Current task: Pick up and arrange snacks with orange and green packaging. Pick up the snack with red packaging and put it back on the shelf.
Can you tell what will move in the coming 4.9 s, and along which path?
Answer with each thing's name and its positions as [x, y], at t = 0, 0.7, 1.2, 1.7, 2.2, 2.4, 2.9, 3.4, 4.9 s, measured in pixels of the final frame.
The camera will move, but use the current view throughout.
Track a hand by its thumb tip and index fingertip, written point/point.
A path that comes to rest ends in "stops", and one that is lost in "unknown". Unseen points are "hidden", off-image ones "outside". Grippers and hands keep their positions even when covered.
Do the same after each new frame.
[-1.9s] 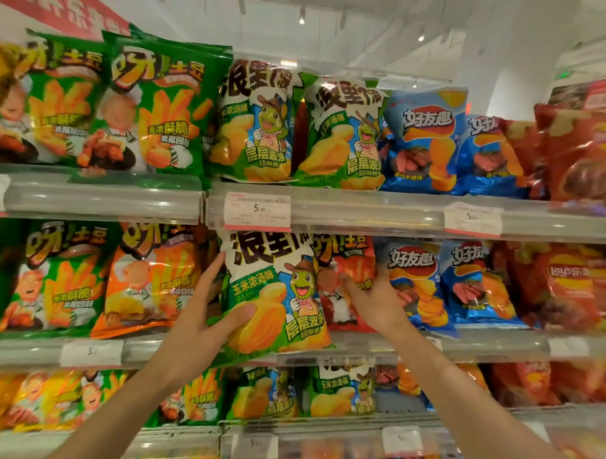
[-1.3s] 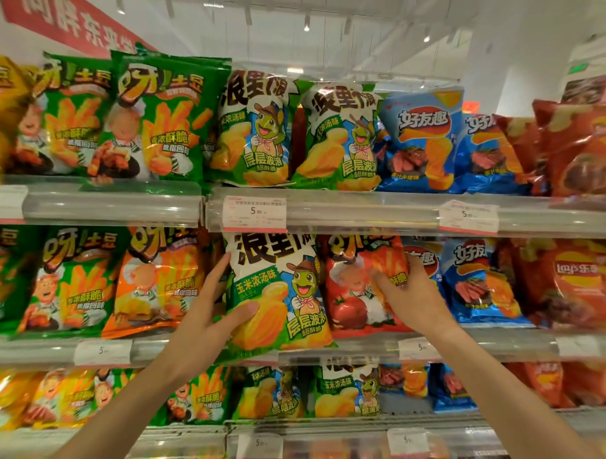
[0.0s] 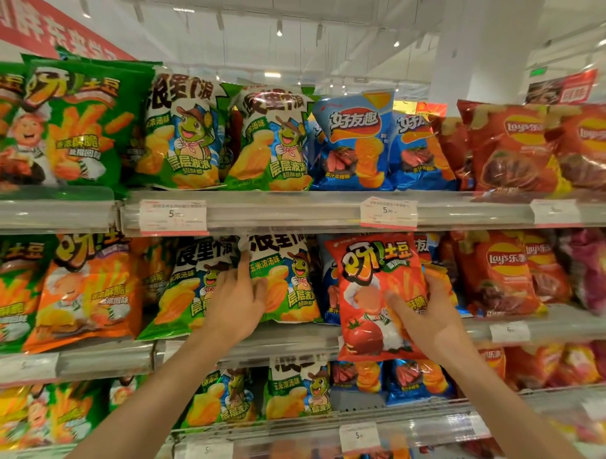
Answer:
green and white corn snack bag: [282, 279] [282, 281] [273, 271] [273, 271] [273, 271] [273, 271] hidden hidden hidden
red tomato potato-stick bag: [381, 295] [368, 296] [364, 304] [271, 336] outside outside outside outside outside
left hand: [262, 277]/[245, 252] [292, 300]/[278, 262] [342, 321]/[318, 271] [245, 375]/[215, 317] outside outside outside outside outside
right hand: [388, 290]/[419, 272] [374, 292]/[404, 276] [373, 301]/[397, 284] [286, 337]/[311, 303] outside outside outside outside outside

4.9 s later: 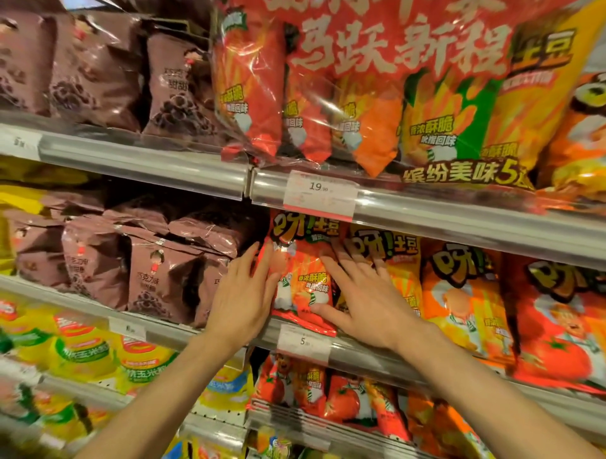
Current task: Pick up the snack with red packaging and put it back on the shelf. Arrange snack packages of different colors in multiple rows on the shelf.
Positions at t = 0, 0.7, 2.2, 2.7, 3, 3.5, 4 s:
red tomato potato-stick bag: [301, 273] [303, 268] [273, 265] stops
red tomato potato-stick bag: [559, 322] [559, 322] [559, 322] [570, 332] [568, 331] [585, 334] [582, 347]
left hand: [275, 272]/[266, 244] [297, 305]/[285, 255] [515, 322]/[476, 264] [591, 316]/[531, 278] [596, 317]/[537, 283] outside/[561, 266] outside/[565, 274]
right hand: [311, 303]/[322, 249] [312, 313]/[321, 251] [590, 302]/outside outside outside outside outside

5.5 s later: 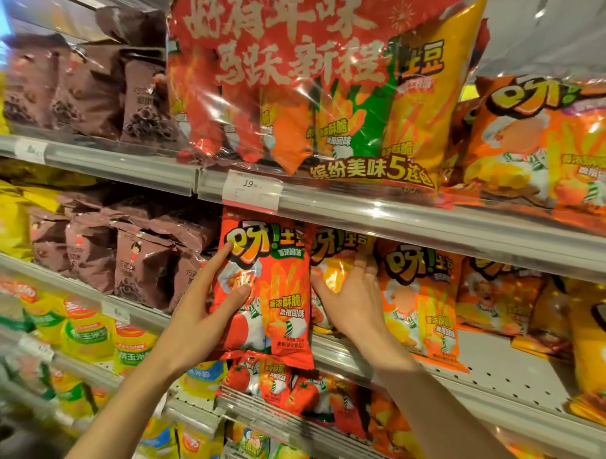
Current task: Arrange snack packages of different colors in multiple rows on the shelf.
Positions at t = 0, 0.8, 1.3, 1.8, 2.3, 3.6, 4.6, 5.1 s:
red tomato potato-stick bag: [265, 289] [256, 285] [295, 292] [334, 283] [335, 286] [320, 281] stops
yellow steak potato-stick bag: [339, 276] [346, 283] [398, 303] [479, 329] [485, 331] [516, 333] [514, 331] [510, 328]
left hand: [246, 287]/[232, 239] [236, 283]/[223, 238] [278, 285]/[268, 239] [326, 267]/[315, 239] [387, 319]/[374, 273] [440, 348]/[432, 302] [438, 347]/[429, 304] [443, 351]/[436, 313]
right hand: [311, 271]/[362, 254] [343, 258]/[379, 263] [402, 286]/[445, 253] [501, 317]/[539, 285] [506, 322]/[553, 291] [510, 342]/[535, 298] [508, 341]/[535, 307] [507, 339]/[540, 304]

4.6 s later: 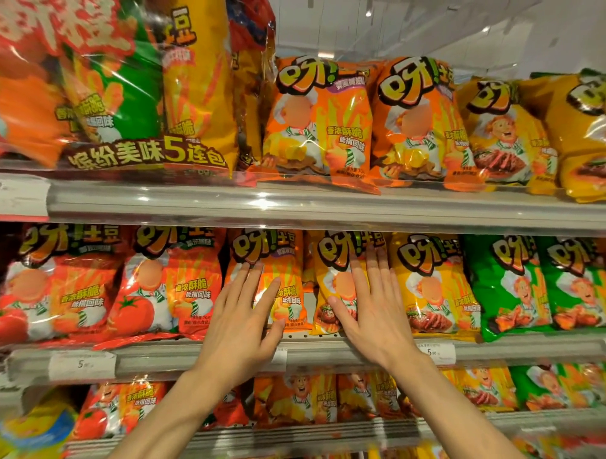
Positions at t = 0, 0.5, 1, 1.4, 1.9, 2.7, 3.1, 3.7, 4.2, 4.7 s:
green potato-stick bag: [508, 284] [508, 284] [508, 284] [508, 284] [507, 285] [541, 290] outside outside outside outside
left hand: [283, 316]/[275, 279] [285, 319]/[281, 285] [360, 314]/[340, 274] [535, 318]/[500, 271] [524, 279]/[480, 255] [591, 278]/[516, 237] outside outside outside outside
right hand: [334, 293]/[354, 259] [332, 292]/[355, 255] [405, 307]/[438, 266] [577, 310]/[591, 271] [552, 274]/[556, 257] [576, 270]/[565, 259] outside outside outside outside

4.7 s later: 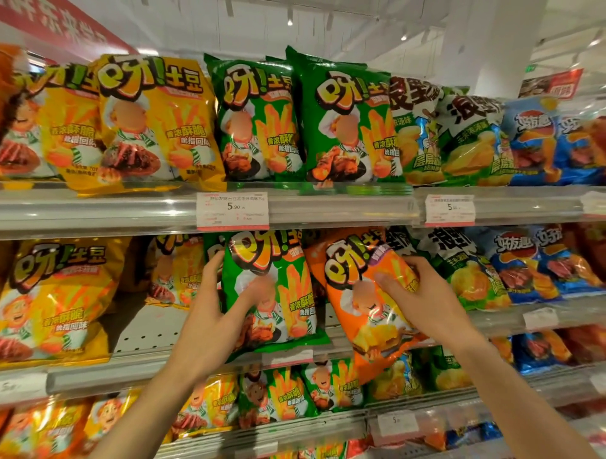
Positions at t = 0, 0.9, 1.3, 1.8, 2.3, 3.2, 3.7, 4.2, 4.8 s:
green potato-stick bag: [270, 292] [335, 274] [334, 274] [338, 274] [331, 274] stops
orange potato-stick bag: [367, 295] [420, 297] [416, 299] [418, 297] [408, 304] [176, 356] outside outside outside
left hand: [258, 284]/[231, 246] [336, 270]/[302, 239] [329, 271]/[293, 239] [347, 289]/[338, 245] [341, 299]/[331, 264] [146, 380]/[122, 306] outside outside outside
right hand: [378, 274]/[398, 258] [439, 278]/[459, 276] [438, 280]/[455, 279] [439, 281]/[455, 279] [432, 296]/[443, 296] [184, 362]/[227, 332] outside outside outside

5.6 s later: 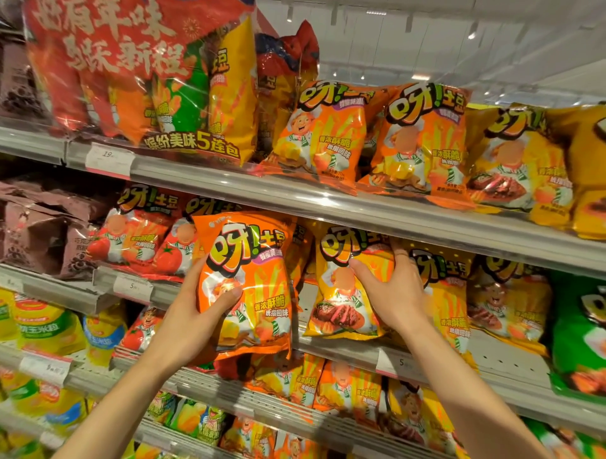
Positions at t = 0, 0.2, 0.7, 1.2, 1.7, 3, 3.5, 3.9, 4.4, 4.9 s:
yellow steak potato-stick bag: [350, 282] [377, 293] [459, 323] [498, 334] [536, 338] [504, 317] [501, 308] [512, 313] [512, 313] hidden
orange potato-stick bag: [246, 286] [270, 283] [343, 277] [347, 275] [338, 274] stops
left hand: [237, 288]/[211, 246] [265, 285]/[240, 243] [340, 266]/[313, 236] [345, 272]/[319, 249] [479, 346]/[469, 294] [453, 321]/[432, 283] [451, 326]/[430, 285] [407, 319]/[389, 277] [192, 273]/[184, 237] [122, 239]/[115, 213]
right hand: [353, 258]/[393, 246] [382, 269]/[424, 250] [478, 301]/[525, 278] [525, 315]/[570, 292] [565, 322]/outside [509, 323]/[527, 295] [504, 327]/[528, 300] [480, 332]/[519, 314] [273, 289]/[317, 284] [161, 233]/[194, 215]

